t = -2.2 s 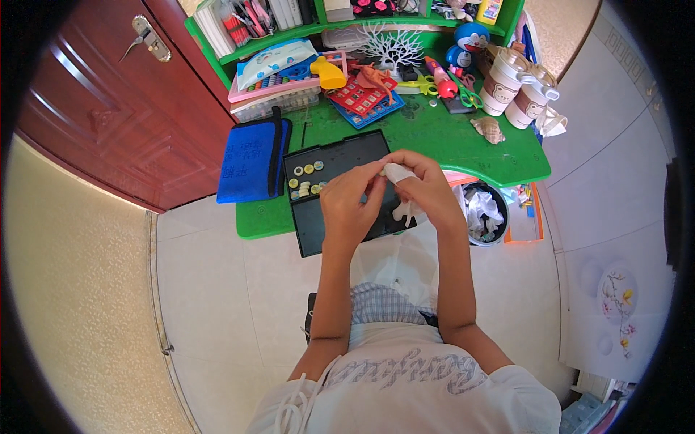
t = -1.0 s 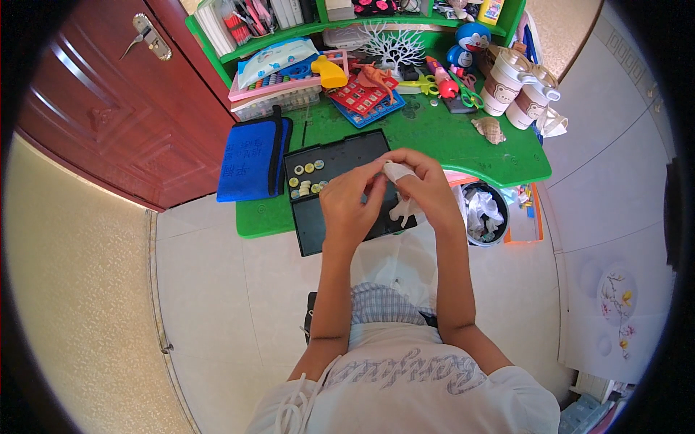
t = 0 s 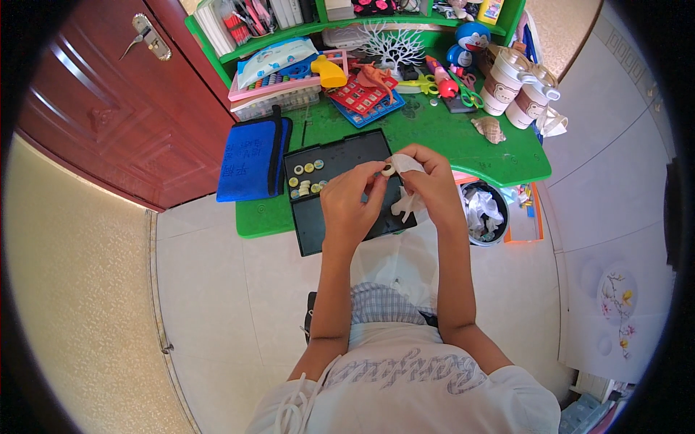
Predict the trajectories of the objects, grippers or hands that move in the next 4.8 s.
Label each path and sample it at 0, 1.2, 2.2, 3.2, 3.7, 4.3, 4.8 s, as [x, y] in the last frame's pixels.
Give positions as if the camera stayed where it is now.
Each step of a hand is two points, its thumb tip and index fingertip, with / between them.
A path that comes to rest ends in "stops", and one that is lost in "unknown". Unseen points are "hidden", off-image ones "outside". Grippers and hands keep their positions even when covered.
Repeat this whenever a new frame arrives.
right hand: [395, 167]/[391, 162] [382, 175]/[375, 172] [387, 166]/[379, 164] [396, 164]/[388, 160] [386, 168]/[379, 159] [388, 169]/[382, 158] [391, 171]/[384, 164]

